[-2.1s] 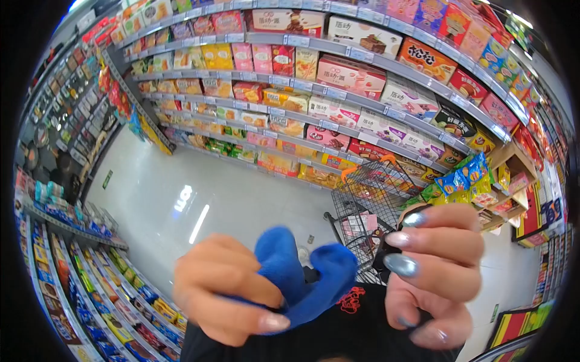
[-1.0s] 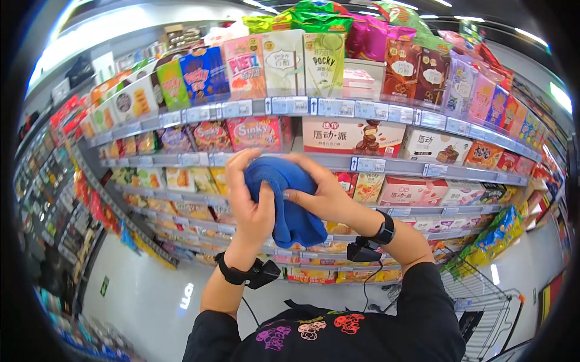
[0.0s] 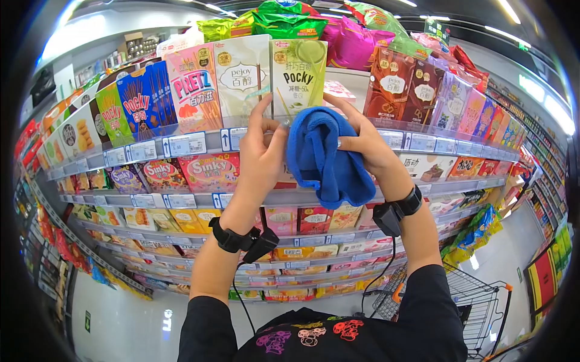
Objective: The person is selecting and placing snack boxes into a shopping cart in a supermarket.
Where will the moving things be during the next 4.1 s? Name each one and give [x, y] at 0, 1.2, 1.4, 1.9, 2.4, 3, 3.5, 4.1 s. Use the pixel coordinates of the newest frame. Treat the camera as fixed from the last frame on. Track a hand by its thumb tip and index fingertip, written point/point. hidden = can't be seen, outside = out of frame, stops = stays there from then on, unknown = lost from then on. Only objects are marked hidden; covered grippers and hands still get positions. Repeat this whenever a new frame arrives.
blue cloth: [328, 157] [342, 155] [347, 156] [356, 184] [386, 253] [424, 261] [373, 326] outside
pale green Pocky box: [298, 78] [323, 71] [333, 71] [356, 126] [387, 210] [391, 246] [349, 331] outside
left hand: [282, 128]/[270, 97] [308, 129]/[288, 85] [315, 132]/[293, 85] [318, 158]/[303, 111] [354, 216]/[365, 187] [369, 258]/[374, 245] [336, 337]/[333, 331] outside
right hand: [329, 143]/[324, 93] [355, 140]/[340, 93] [362, 142]/[349, 91] [371, 163]/[362, 107] [390, 240]/[379, 190] [430, 261]/[431, 241] [372, 322]/[368, 309] outside

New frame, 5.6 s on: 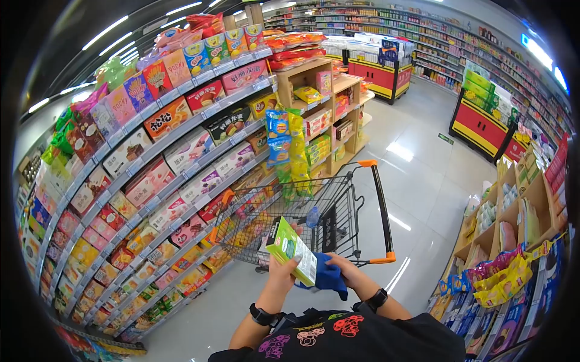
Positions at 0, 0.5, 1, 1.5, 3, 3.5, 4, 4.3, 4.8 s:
blue cloth: [328, 275] [339, 284] [356, 271] [338, 285] [271, 255] [285, 240] [317, 272] [287, 304] [190, 346]
pale green Pocky box: [292, 251] [309, 259] [325, 274] [319, 275] [271, 243] stops
left hand: [301, 256]/[289, 226] [318, 263]/[310, 238] [319, 264]/[326, 258] [316, 261]/[321, 258] [264, 244]/[266, 247] [267, 239]/[268, 241] [312, 265]/[305, 261] [280, 295]/[269, 289] [178, 343]/[176, 338]
right hand: [327, 265]/[317, 258] [336, 270]/[326, 263] [355, 262]/[349, 244] [331, 275]/[332, 261] [270, 244]/[272, 247] [285, 230]/[281, 229] [316, 263]/[316, 253] [286, 301]/[282, 291] [186, 350]/[181, 337]

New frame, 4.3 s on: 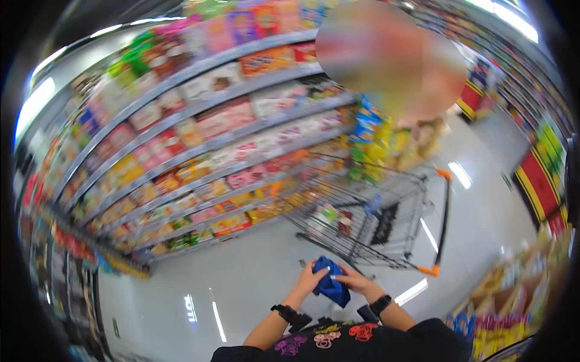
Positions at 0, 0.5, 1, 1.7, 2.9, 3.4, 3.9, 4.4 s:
blue cloth: [330, 281] [211, 291] [209, 254] [147, 136] [111, 96] [110, 96] [101, 96] [158, 187]
white Pejoy box: hidden [112, 100] [112, 100] [112, 100] [111, 99] [113, 99] [100, 103] [157, 179]
left hand: [327, 269]/[317, 259] [201, 285]/[199, 279] [194, 259]/[196, 253] [118, 145]/[116, 139] [100, 102]/[96, 95] [103, 91]/[101, 87] [90, 106]/[89, 97] [148, 179]/[147, 172]
right hand: [333, 278]/[330, 266] [207, 295]/[206, 280] [203, 256]/[203, 249] [145, 139]/[143, 119] [105, 98]/[108, 96] [103, 94]/[106, 93] [98, 101]/[104, 91] [156, 189]/[158, 173]

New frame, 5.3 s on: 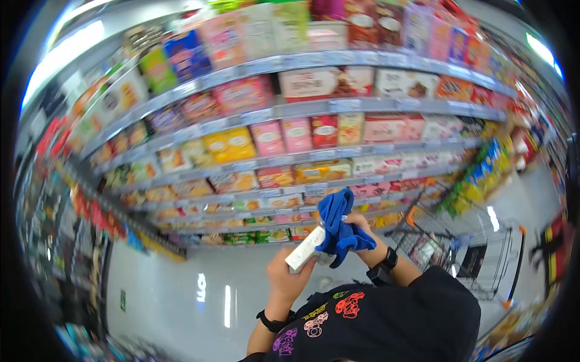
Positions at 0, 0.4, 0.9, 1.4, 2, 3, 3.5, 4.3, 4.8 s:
blue cloth: [342, 228] [302, 305] [289, 301] [303, 305] [217, 320] [351, 328] [422, 350] [493, 312] [492, 317]
white Pejoy box: [306, 250] [268, 320] [284, 329] [286, 296] [255, 296] [365, 314] [418, 327] [493, 323] [484, 316]
left hand: [313, 259]/[303, 249] [272, 328]/[262, 326] [277, 335]/[268, 311] [269, 292]/[274, 284] [205, 314]/[201, 309] [335, 307]/[352, 307] [422, 342]/[425, 330] [497, 306]/[498, 296] [499, 311]/[501, 305]
right hand: [343, 223]/[322, 209] [291, 300]/[285, 294] [284, 315]/[274, 299] [292, 282]/[287, 273] [259, 301]/[255, 293] [369, 332]/[363, 314] [419, 343]/[421, 329] [490, 335]/[499, 318] [480, 326]/[495, 305]

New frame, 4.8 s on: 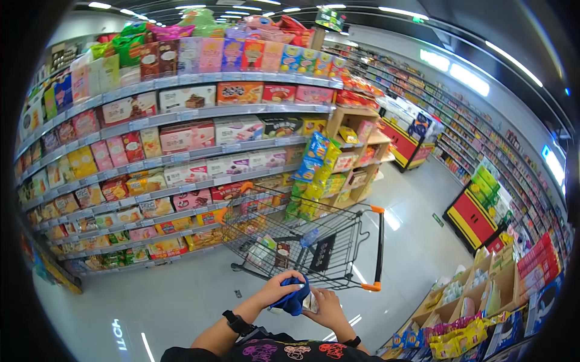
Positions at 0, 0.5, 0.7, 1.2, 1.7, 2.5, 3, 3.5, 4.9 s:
blue cloth: [292, 296] [229, 288] [182, 273] [174, 261] [208, 243] [266, 242] [259, 247] [258, 240] [96, 192]
white Pejoy box: [311, 301] [237, 281] [207, 270] [180, 258] [235, 242] [273, 229] [269, 238] [270, 241] hidden
left hand: [301, 289]/[304, 282] [232, 284]/[238, 273] [184, 264]/[189, 253] [171, 247]/[178, 242] [204, 230]/[216, 228] [264, 230]/[268, 234] [264, 239]/[263, 243] [256, 233]/[255, 230] [92, 185]/[95, 185]
right hand: [302, 312]/[313, 286] [238, 287]/[245, 257] [207, 282]/[207, 249] [178, 278]/[183, 245] [230, 255]/[243, 231] [278, 229]/[271, 230] [271, 241]/[265, 241] [273, 238]/[273, 245] [96, 194]/[93, 181]

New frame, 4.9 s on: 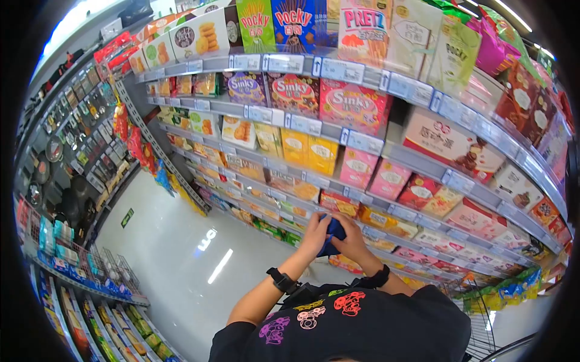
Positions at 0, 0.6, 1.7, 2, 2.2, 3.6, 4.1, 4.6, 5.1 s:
blue cloth: [332, 235] [324, 148] [338, 86] [335, 85] [333, 84] [332, 128] [373, 93] [369, 91] [361, 84]
pink Pretz box: [364, 29] [364, 29] [364, 29] [363, 26] [361, 25] [335, 108] [322, 123] [310, 132] [311, 133]
left hand: [328, 218]/[329, 215] [325, 165]/[333, 132] [332, 60]/[325, 23] [336, 58]/[332, 28] [337, 65]/[335, 30] [307, 104]/[316, 82] [292, 114]/[309, 99] [288, 121]/[303, 108] [289, 128]/[304, 116]
right hand: [329, 238]/[332, 214] [313, 162]/[336, 133] [337, 82]/[389, 35] [333, 81]/[381, 31] [331, 81]/[380, 30] [338, 119]/[389, 62] [362, 95]/[372, 58] [355, 78]/[368, 59] [352, 73]/[362, 56]

